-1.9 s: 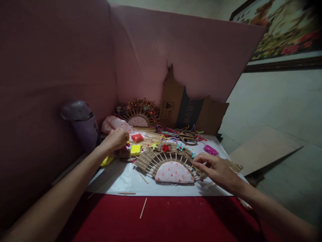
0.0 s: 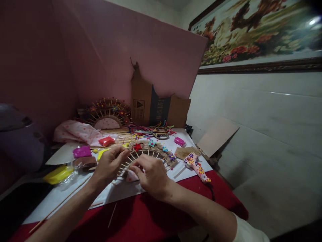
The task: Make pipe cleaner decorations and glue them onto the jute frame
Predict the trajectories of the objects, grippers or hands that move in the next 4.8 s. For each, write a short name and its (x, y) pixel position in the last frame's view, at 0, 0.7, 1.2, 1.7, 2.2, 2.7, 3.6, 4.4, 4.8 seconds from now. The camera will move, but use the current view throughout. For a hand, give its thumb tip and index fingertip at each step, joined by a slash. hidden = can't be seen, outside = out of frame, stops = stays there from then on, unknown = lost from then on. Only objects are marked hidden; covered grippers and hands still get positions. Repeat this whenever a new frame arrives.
left hand: (131, 150)/(127, 159) (135, 160)/(131, 171) (136, 161)/(134, 172) (135, 167)/(137, 171) (134, 163)/(131, 174) (134, 165)/(133, 168) (89, 144)/(90, 142) (95, 148)/(96, 150) (124, 149)/(124, 149)
right hand: (131, 168)/(133, 170) (137, 170)/(134, 167) (138, 170)/(134, 168) (139, 172)/(133, 167) (140, 173)/(134, 170) stops

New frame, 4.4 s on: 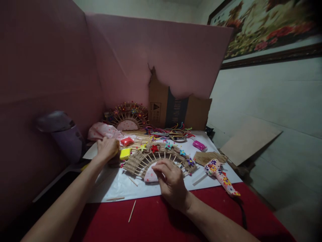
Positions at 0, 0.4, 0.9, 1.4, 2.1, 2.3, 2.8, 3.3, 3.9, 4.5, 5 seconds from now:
small yellow clay lump: hidden hidden (152, 165) (148, 165) (155, 168) (155, 167) (155, 163) (149, 155) (150, 157) hidden hidden
left hand: (118, 147)/(118, 148) (143, 149)/(142, 149) (153, 158)/(151, 171) (157, 163)/(150, 168) (157, 161)/(155, 172) (158, 161)/(155, 173) (156, 161)/(153, 170) (150, 154)/(151, 158) (151, 155)/(151, 160) (152, 157)/(153, 161) (160, 173)/(161, 175)
right hand: (159, 171)/(152, 170) (158, 172)/(151, 170) (159, 169)/(154, 166) (162, 166)/(156, 164) (157, 170)/(155, 166) (157, 169)/(154, 166) (159, 166)/(158, 168) (161, 156)/(160, 160) (158, 158)/(158, 162) (156, 163)/(158, 162) (172, 151)/(173, 154)

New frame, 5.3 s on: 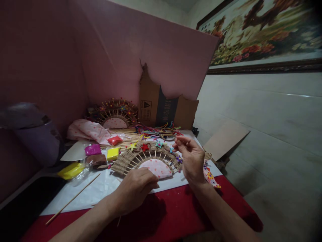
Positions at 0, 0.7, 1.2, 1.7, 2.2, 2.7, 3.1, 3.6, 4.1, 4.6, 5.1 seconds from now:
right hand: (178, 140)/(177, 138) (179, 141)/(184, 144) (176, 147)/(179, 150) (177, 148)/(180, 150) (177, 148)/(180, 150) (176, 148)/(180, 152) (179, 149)/(183, 152) (177, 148)/(182, 153) (176, 148)/(179, 152) (180, 152)/(178, 151) (178, 150)/(178, 151)

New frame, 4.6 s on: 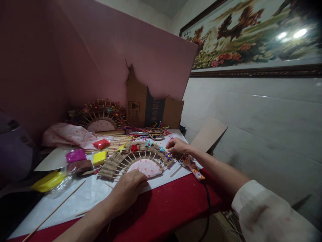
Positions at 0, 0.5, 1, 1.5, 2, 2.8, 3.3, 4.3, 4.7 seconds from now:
small yellow clay lump: hidden hidden hidden (138, 171) hidden hidden hidden (130, 165) (135, 158)
left hand: (145, 180)/(145, 187) (145, 181)/(145, 187) (145, 182)/(146, 187) (139, 169)/(141, 171) (101, 142)/(104, 145) (111, 145)/(112, 152) (130, 159)/(128, 163) (131, 160)/(128, 167) (123, 150)/(123, 163)
right hand: (169, 151)/(167, 150) (167, 149)/(167, 150) (166, 149)/(168, 151) (162, 136)/(162, 139) (127, 164)/(122, 163) (125, 177)/(123, 176) (129, 169)/(132, 163) (131, 168)/(128, 166) (136, 161)/(135, 161)

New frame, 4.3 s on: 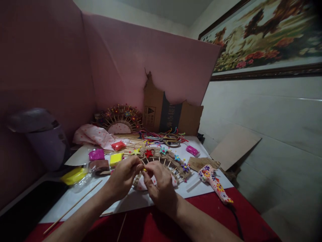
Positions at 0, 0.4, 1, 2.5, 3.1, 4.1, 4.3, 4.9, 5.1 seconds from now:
small yellow clay lump: (144, 170) (149, 164) (149, 164) (144, 168) (145, 164) (144, 162) (146, 165) (145, 167) (138, 175)
left hand: (146, 165)/(142, 172) (138, 154)/(137, 167) (141, 156)/(139, 168) (139, 157)/(137, 153) (145, 163)/(143, 164) (145, 159)/(143, 166) (146, 160)/(141, 166) (139, 154)/(132, 164) (128, 146)/(130, 159)
right hand: (145, 173)/(142, 171) (150, 166)/(149, 166) (149, 166)/(147, 165) (146, 171)/(144, 170) (146, 167)/(144, 166) (146, 169)/(145, 168) (147, 169)/(146, 168) (145, 170)/(145, 169) (140, 177)/(139, 177)

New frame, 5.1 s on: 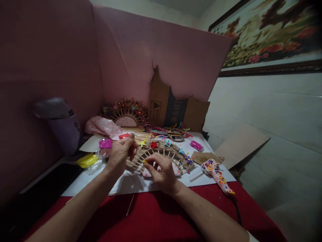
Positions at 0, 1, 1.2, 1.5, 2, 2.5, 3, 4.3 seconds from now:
floral-patterned hot glue gun: (216, 173) (216, 173) (216, 173) (216, 167) (219, 168) (221, 166) (228, 164) (165, 137)
small yellow clay lump: (144, 162) (125, 166) (125, 166) (125, 166) (125, 166) (125, 166) (125, 166) hidden
left hand: (137, 135)/(138, 146) (137, 137)/(135, 141) (135, 134)/(134, 143) (137, 135)/(134, 147) (137, 136)/(136, 145) (190, 166)/(194, 172) (203, 163)/(204, 166) (140, 144)/(138, 144)
right hand: (146, 164)/(145, 164) (207, 164)/(205, 165) (220, 166)/(220, 165) (210, 171)/(214, 168) (218, 176)/(218, 168) (218, 176)/(217, 168) (224, 171)/(223, 169) (165, 142)/(165, 156)

